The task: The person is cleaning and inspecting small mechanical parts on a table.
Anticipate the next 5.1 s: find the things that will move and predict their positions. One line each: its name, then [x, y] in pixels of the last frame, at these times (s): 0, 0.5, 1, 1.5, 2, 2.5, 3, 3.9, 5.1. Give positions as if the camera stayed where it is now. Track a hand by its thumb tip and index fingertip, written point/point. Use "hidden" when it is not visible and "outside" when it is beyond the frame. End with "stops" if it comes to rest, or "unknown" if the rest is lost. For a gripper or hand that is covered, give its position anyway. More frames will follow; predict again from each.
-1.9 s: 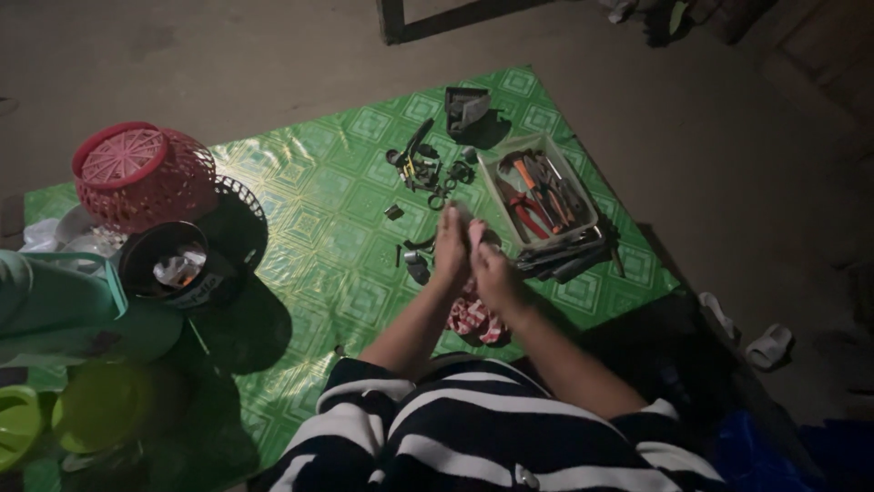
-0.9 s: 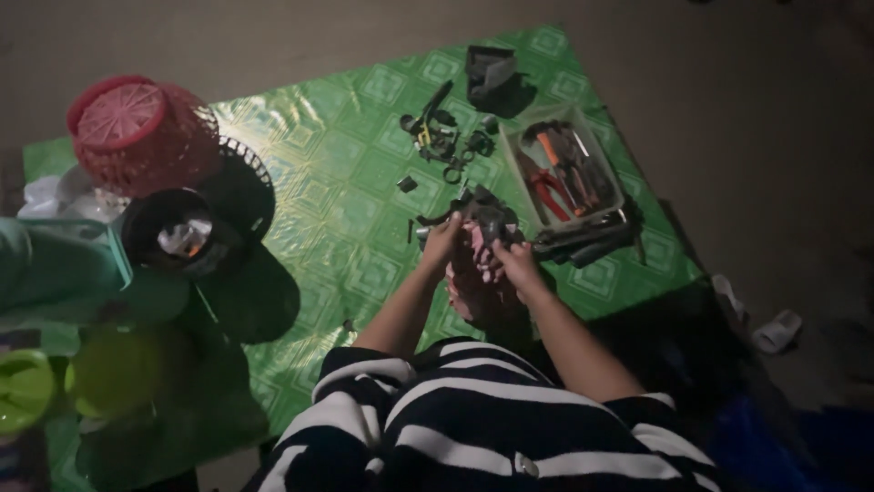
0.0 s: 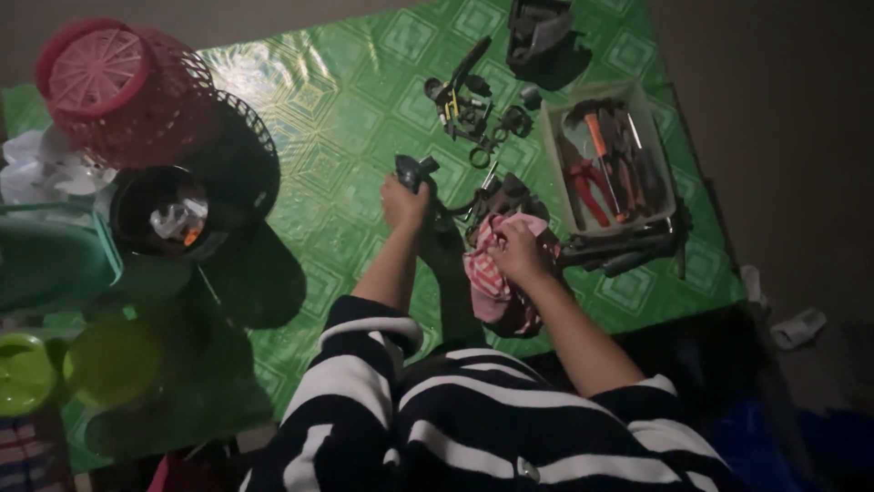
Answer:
pink striped cloth: [505, 271] [508, 263] [520, 259] [518, 263] [507, 258] [512, 264] [511, 269] [505, 299] [511, 275]
yellow utility knife: [451, 112] [451, 112] [450, 135] [450, 154] [446, 164] [443, 173] stops
long dark metal tool: [470, 60] [470, 60] [470, 60] [497, 102] hidden hidden hidden hidden hidden
bunch of metal rings and fittings: [505, 130] [505, 130] [505, 130] [505, 130] [521, 103] [507, 160] [484, 168] stops
left hand: [428, 184]/[398, 175] [456, 175]/[442, 162] [468, 132]/[461, 100] [489, 184]/[493, 164] [526, 135]/[528, 99] [506, 174]/[517, 161] [489, 181]/[498, 144] [470, 197]/[462, 160] [458, 251]/[449, 241]
right hand: [489, 247]/[495, 227] [510, 202]/[516, 194] [511, 189]/[514, 183] [508, 197]/[511, 190] [522, 199]/[525, 193] [518, 208]/[523, 201] [536, 215]/[542, 215] [547, 248]/[553, 243] [553, 257]/[558, 233]

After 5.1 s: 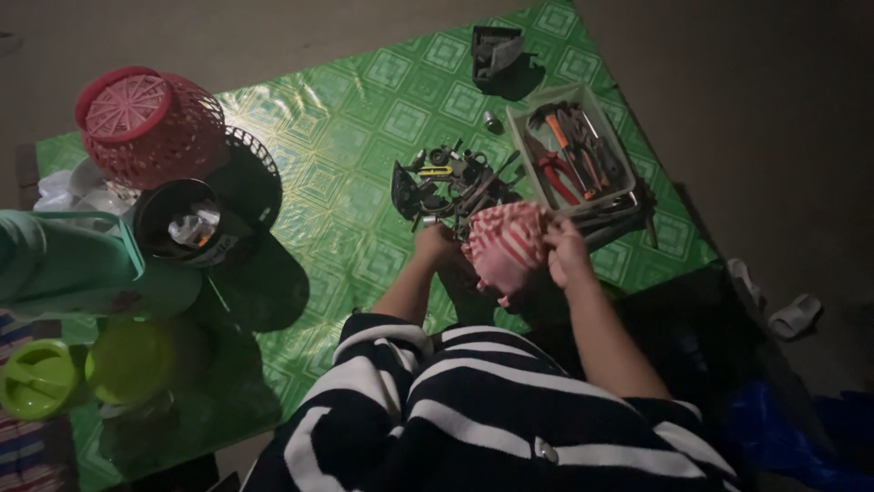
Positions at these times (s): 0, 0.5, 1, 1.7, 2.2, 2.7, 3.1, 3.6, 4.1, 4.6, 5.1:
pink striped cloth: [505, 249] [504, 241] [507, 238] [497, 236] [497, 236] [497, 236] [497, 236] [497, 236] [500, 213] [502, 224] [481, 249]
gray and black cover: [505, 56] [505, 56] [505, 56] [505, 56] [505, 56] [503, 81] [482, 106] [498, 141] [472, 190] [473, 188] hidden
small black parts tray: [494, 53] [494, 53] [494, 53] [494, 53] [497, 58] [485, 73] [462, 92] [457, 86] stops
left hand: [460, 244]/[451, 237] [493, 237]/[490, 217] [496, 239]/[493, 238] [469, 161]/[465, 151] [471, 138]/[467, 127] [466, 155]/[464, 146] [457, 182]/[454, 173] [461, 183]/[455, 174] [476, 181]/[472, 172] [459, 168]/[466, 162] [492, 178]/[498, 157]
right hand: [544, 233]/[546, 212] [520, 248]/[517, 238] [547, 212]/[550, 201] [494, 142]/[506, 125] [486, 112]/[486, 89] [485, 145]/[489, 118] [471, 140]/[474, 106] [489, 153]/[496, 133] [520, 207]/[528, 182] [550, 178]/[550, 178] [493, 188]/[496, 159]

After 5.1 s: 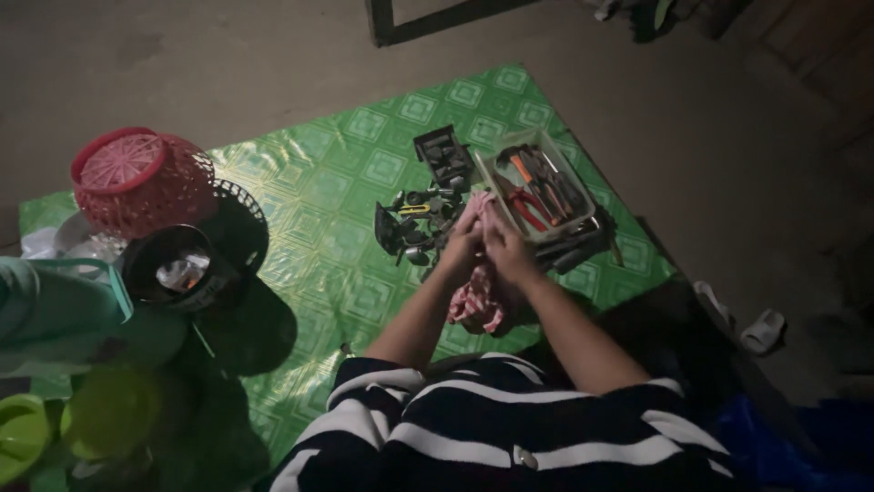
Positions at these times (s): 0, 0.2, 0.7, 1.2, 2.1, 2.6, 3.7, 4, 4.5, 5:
pink striped cloth: [477, 287] [473, 290] [469, 280] [471, 271] [491, 260] [468, 275] [473, 252] [473, 265] [472, 260] [475, 269]
gray and black cover: hidden hidden hidden hidden [468, 214] [460, 203] [447, 203] [459, 205] [457, 198] [473, 215]
left hand: [481, 222]/[484, 202] [477, 213]/[483, 200] [455, 192]/[473, 185] [469, 204]/[477, 199] [472, 193]/[493, 201] [455, 194]/[481, 202] [429, 174]/[445, 189] [437, 181]/[462, 185] [446, 179]/[458, 189] [462, 190]/[474, 195]
right hand: [483, 230]/[484, 204] [474, 244]/[475, 216] [460, 230]/[474, 197] [462, 215]/[472, 182] [528, 206]/[522, 215] [462, 232]/[467, 222] [498, 224]/[490, 230] [488, 220]/[482, 212] [481, 231]/[486, 237] [487, 212]/[486, 206]

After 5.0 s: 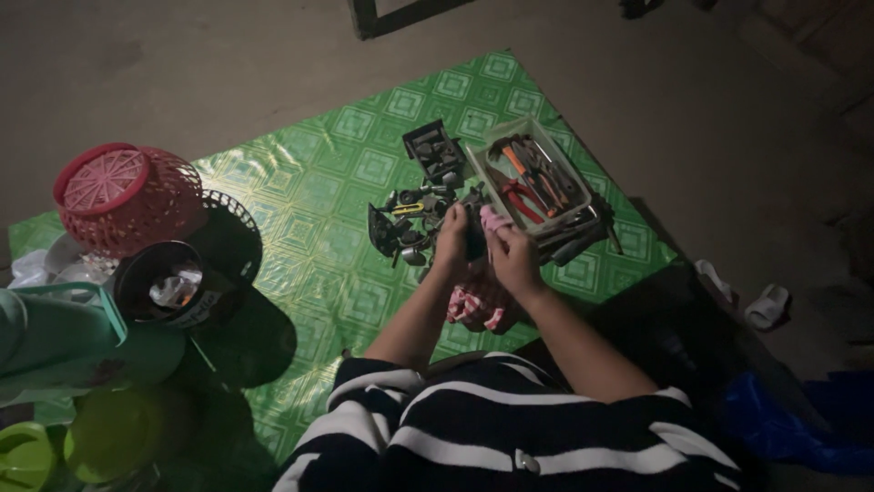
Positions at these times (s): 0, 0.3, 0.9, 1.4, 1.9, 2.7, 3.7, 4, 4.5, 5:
gray and black cover: [472, 230] [470, 231] [479, 233] [471, 210] [476, 219] [478, 222] [466, 220] [463, 207] stops
left hand: [460, 202]/[472, 206] [458, 204]/[465, 205] [476, 212]/[477, 205] [475, 215]/[468, 196] [486, 225]/[475, 206] [480, 215]/[476, 201] [447, 200]/[462, 190] [435, 193]/[460, 190] [445, 194]/[466, 195] [436, 200]/[467, 192]
right hand: [488, 228]/[486, 221] [483, 234]/[482, 221] [489, 228]/[488, 213] [504, 215]/[498, 212] [507, 215]/[504, 216] [519, 211]/[519, 197] [519, 218]/[515, 202] [511, 218]/[506, 208] [492, 227]/[496, 222] [514, 223]/[510, 219]

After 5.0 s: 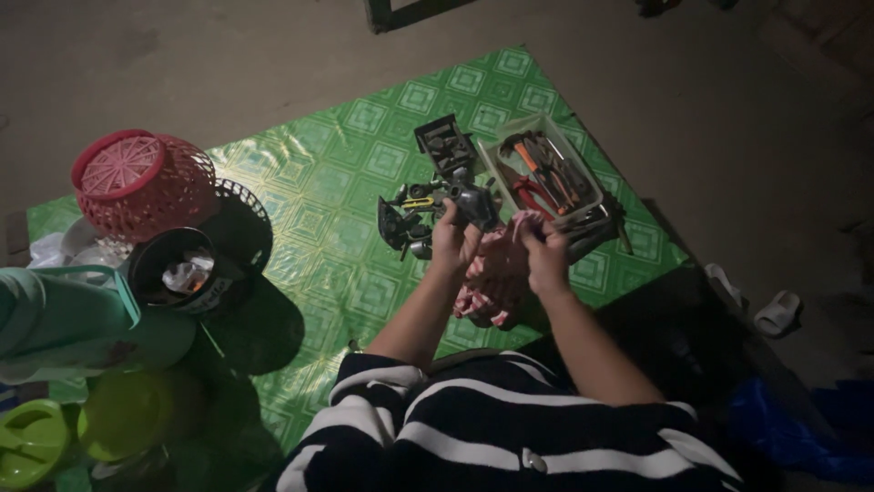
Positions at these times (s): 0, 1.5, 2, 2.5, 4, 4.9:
pink striped cloth: [494, 277] [482, 289] [483, 296] [491, 274] [496, 273] [487, 285]
gray and black cover: [474, 208] [466, 214] [460, 223] [460, 217] [464, 216] [475, 222]
left hand: [444, 196]/[475, 189] [446, 204]/[459, 188] [437, 208]/[454, 196] [424, 196]/[453, 193] [426, 196]/[469, 193] [458, 199]/[492, 204]
right hand: [522, 221]/[518, 217] [495, 232]/[494, 228] [486, 230]/[486, 225] [516, 218]/[507, 221] [541, 211]/[527, 203] [518, 221]/[524, 214]

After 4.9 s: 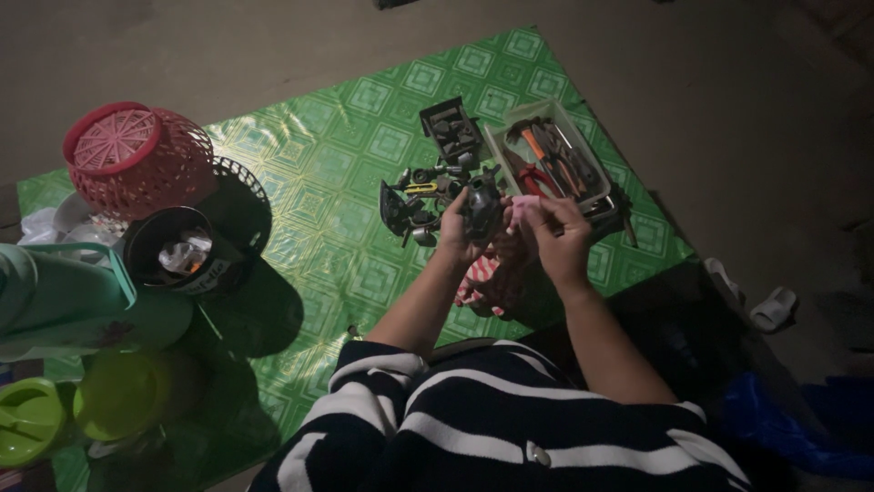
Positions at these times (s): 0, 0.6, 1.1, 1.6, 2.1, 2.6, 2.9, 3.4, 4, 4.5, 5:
gray and black cover: [482, 209] [490, 201] [500, 212] [507, 210] [507, 210] [507, 214] [508, 213] [508, 216] [509, 215] [490, 201] [499, 209]
left hand: [465, 185]/[500, 191] [468, 185]/[495, 183] [482, 189]/[502, 196] [498, 195]/[514, 193] [519, 224]/[510, 188] [520, 228]/[511, 189] [513, 233]/[510, 190] [512, 235]/[513, 192] [515, 236]/[513, 192] [502, 219]/[486, 187] [511, 226]/[505, 189]
right hand: [528, 209]/[534, 203] [515, 214]/[516, 203] [521, 212]/[518, 210] [530, 200]/[526, 195] [531, 208]/[525, 201] [532, 211]/[525, 205] [535, 210]/[525, 206] [537, 214]/[522, 209] [539, 214]/[525, 209] [542, 205]/[539, 204] [527, 203]/[524, 198]

